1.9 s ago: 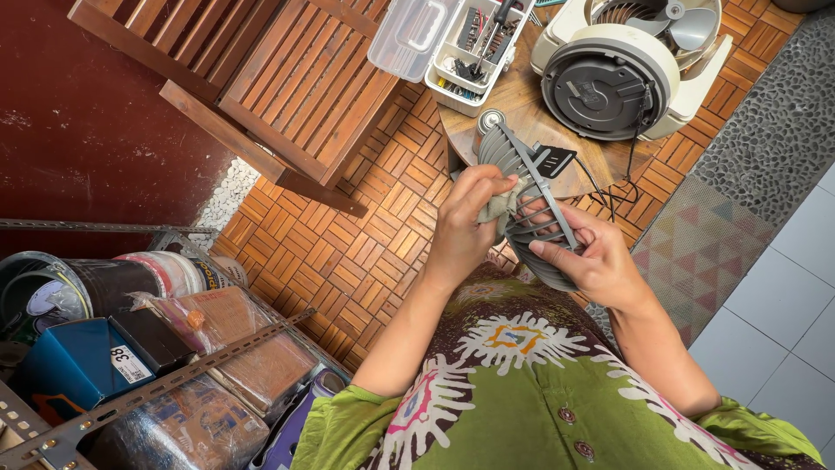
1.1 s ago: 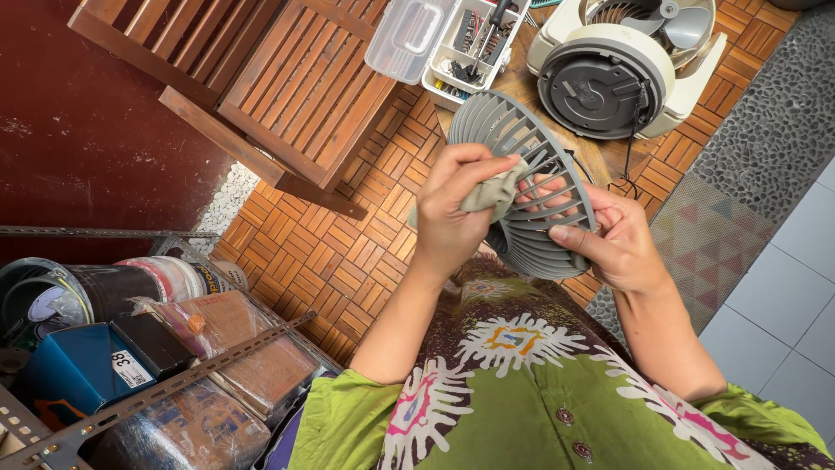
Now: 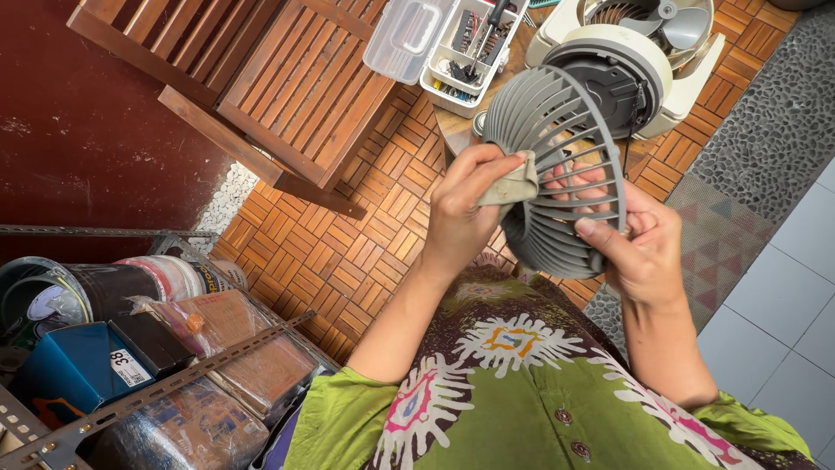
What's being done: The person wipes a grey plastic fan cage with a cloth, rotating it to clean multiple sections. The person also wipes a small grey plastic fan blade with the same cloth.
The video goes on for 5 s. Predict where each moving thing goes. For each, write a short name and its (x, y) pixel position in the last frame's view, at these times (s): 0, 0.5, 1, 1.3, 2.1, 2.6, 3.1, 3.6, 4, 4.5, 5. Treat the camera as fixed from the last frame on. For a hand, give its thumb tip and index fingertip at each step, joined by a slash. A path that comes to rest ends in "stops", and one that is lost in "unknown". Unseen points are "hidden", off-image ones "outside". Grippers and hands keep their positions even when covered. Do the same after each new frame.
grey plastic fan cage: (552, 172) (535, 181) (526, 187) (519, 200) (526, 153) (532, 154) (540, 171) (543, 162) (540, 165) stops
grey-green cloth: (510, 185) (497, 198) (499, 194) (466, 171) (496, 177) (481, 180) (493, 186) (512, 153) (479, 199) (474, 173) (432, 165)
left hand: (506, 190)/(520, 158) (490, 198)/(501, 166) (489, 194)/(502, 163) (474, 174)/(481, 144) (493, 175)/(479, 147) (491, 161)/(494, 139) (516, 164)/(505, 148) (512, 153)/(516, 131) (501, 185)/(493, 170) (490, 167)/(476, 154) (448, 135)/(436, 129)
right hand: (567, 236)/(564, 187) (556, 241)/(546, 194) (554, 242)/(543, 199) (551, 253)/(538, 212) (552, 226)/(552, 175) (581, 236)/(571, 193) (588, 240)/(578, 201) (573, 248)/(570, 205) (586, 242)/(582, 197) (606, 239)/(591, 203) (641, 215)/(621, 171)

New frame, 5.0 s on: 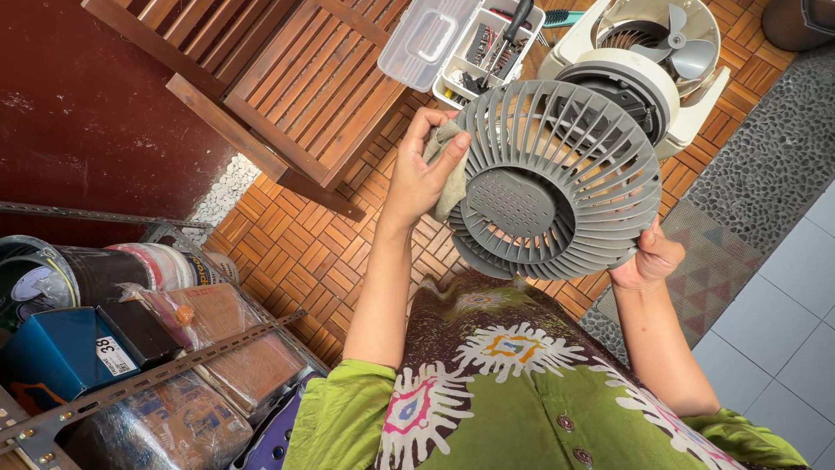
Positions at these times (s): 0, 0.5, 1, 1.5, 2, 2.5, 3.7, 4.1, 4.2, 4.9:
grey plastic fan cage: (551, 179) (544, 174) (540, 167) (546, 165) (614, 135) (585, 133) (549, 128) (532, 133) (529, 137) (545, 162)
grey-green cloth: (447, 167) (448, 172) (520, 174) (529, 184) (510, 215) (542, 141) (471, 199) (435, 116) (442, 131) (356, 172)
left hand: (467, 138)/(454, 132) (467, 140)/(445, 136) (515, 172)/(528, 138) (536, 166)/(530, 147) (502, 207)/(505, 195) (556, 162)/(553, 133) (474, 183)/(472, 166) (444, 130)/(438, 107) (474, 143)/(438, 94) (389, 160)/(355, 137)
right hand: (650, 231)/(631, 186) (586, 258)/(580, 205) (548, 253)/(547, 219) (540, 249)/(542, 226) (605, 251)/(620, 202) (583, 238)/(601, 186) (519, 251)/(507, 217) (509, 253)/(483, 218) (507, 255)/(477, 217) (611, 139)/(604, 115)

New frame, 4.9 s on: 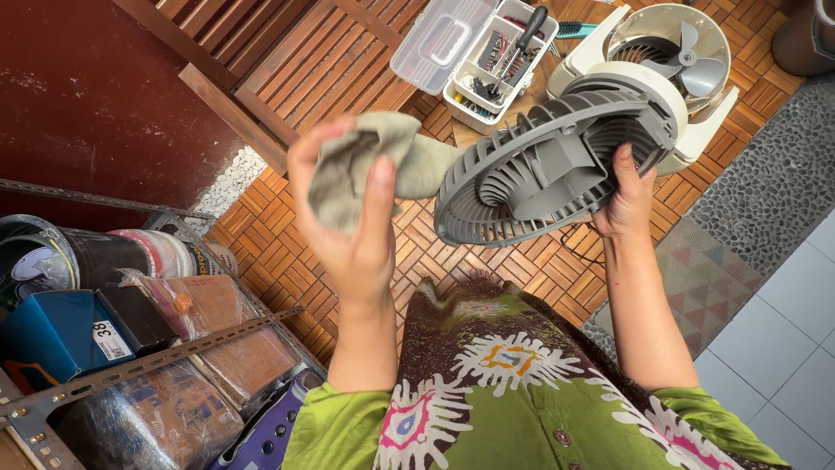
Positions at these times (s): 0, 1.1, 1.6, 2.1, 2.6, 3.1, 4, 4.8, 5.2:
grey plastic fan cage: (555, 167) (507, 167) (520, 187) (530, 185) (512, 185) (540, 179) (505, 155) (480, 134) (473, 130)
grey-green cloth: (372, 167) (479, 168) (495, 192) (474, 184) (492, 183) (346, 186) (463, 172) (474, 204) (473, 195)
left hand: (405, 157)/(372, 132) (533, 177)/(509, 134) (497, 198)/(507, 160) (448, 165)/(453, 148) (527, 208)/(529, 198) (322, 174)/(370, 126) (510, 159)/(502, 126) (514, 184)/(511, 163) (510, 175)/(511, 164)
right hand: (622, 148)/(616, 123) (579, 146)/(585, 136) (569, 153)/(576, 141) (583, 154)/(583, 150) (559, 157)/(571, 136) (593, 150)/(607, 130) (531, 157)/(547, 119) (520, 125)/(539, 94) (515, 127)/(536, 92)

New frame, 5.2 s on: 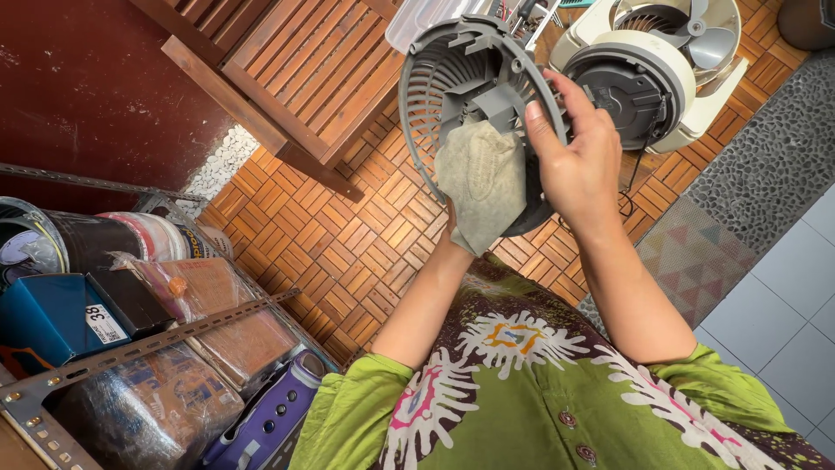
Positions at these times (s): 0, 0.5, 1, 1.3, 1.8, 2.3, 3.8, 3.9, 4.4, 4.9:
grey plastic fan cage: (484, 115) (487, 112) (492, 103) (498, 92) (500, 94) (505, 91) (506, 86) (516, 81) stops
grey-green cloth: (480, 183) (475, 180) (484, 166) (475, 166) (479, 163) (485, 180) (502, 194) (495, 187) (511, 190) (506, 188)
left hand: (520, 163)/(520, 152) (500, 163)/(491, 136) (522, 144)/(516, 129) (511, 146)/(495, 113) (510, 172)/(493, 140) (522, 180)/(520, 147) (539, 179)/(535, 137) (545, 190)/(548, 157) (543, 186)/(526, 133) (529, 180)/(533, 133)
right hand: (528, 112)/(551, 75) (539, 100)/(551, 67) (535, 128)/(564, 88) (556, 107)/(579, 72) (564, 91)/(575, 63) (567, 113)/(591, 75) (576, 115)/(599, 77) (592, 107)/(607, 73) (598, 104)/(621, 66) (585, 105)/(616, 65)

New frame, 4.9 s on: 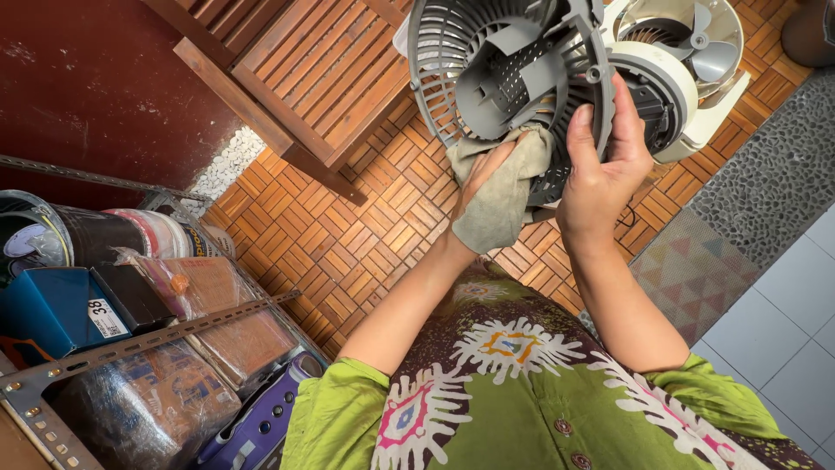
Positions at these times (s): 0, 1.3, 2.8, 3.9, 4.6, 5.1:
grey plastic fan cage: (510, 78) (532, 69) (551, 76) (526, 96) (542, 84) (534, 87)
grey-green cloth: (502, 187) (466, 197) (449, 183) (522, 157) (525, 152) (514, 148)
left hand: (525, 179)/(529, 131) (508, 176)/(503, 157) (448, 137)/(438, 116) (503, 190)/(527, 157) (517, 178)/(532, 142) (502, 180)/(527, 135)
right hand: (580, 104)/(611, 65) (618, 72)/(620, 50) (642, 136)/(644, 87) (579, 132)/(610, 54) (618, 117)/(615, 71) (616, 107)/(611, 61)

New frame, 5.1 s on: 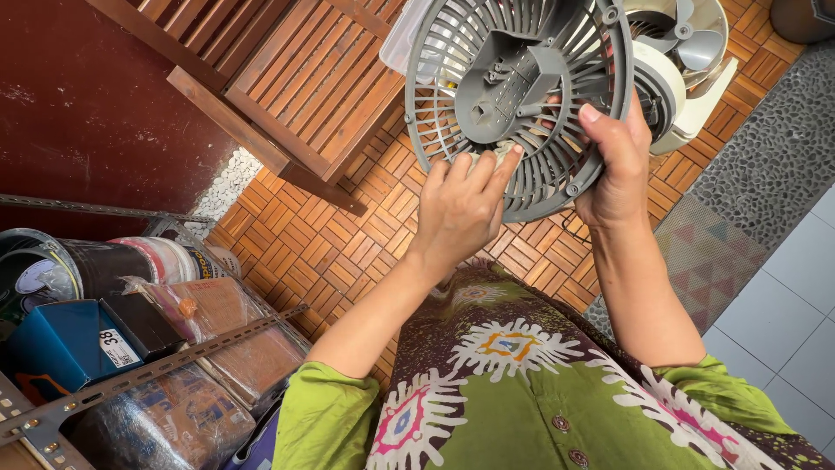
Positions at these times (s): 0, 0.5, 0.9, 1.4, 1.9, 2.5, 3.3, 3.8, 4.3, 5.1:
grey plastic fan cage: (518, 94) (512, 90) (517, 86) (511, 88) (512, 85) (516, 83) (530, 73) (515, 87) (511, 89) (509, 103)
grey-green cloth: (502, 155) (461, 155) (496, 155) (464, 157) (477, 151) (471, 157) (480, 158) (492, 167) (480, 164) (498, 180)
left hand: (493, 188)/(514, 142) (484, 186)/(500, 148) (487, 167)/(494, 137) (487, 153)/(476, 144) (499, 150)/(486, 152) (492, 146)/(478, 148) (497, 156)/(487, 134) (482, 186)/(501, 148) (472, 182)/(472, 155) (495, 192)/(510, 156)
right hand: (600, 110)/(593, 64) (584, 103)/(575, 57) (579, 110)/(589, 42) (569, 125)/(585, 53) (558, 148)/(603, 67) (557, 153)/(594, 77) (589, 133)/(596, 88) (581, 125)/(588, 63) (598, 107)/(574, 82) (583, 133)/(575, 62)

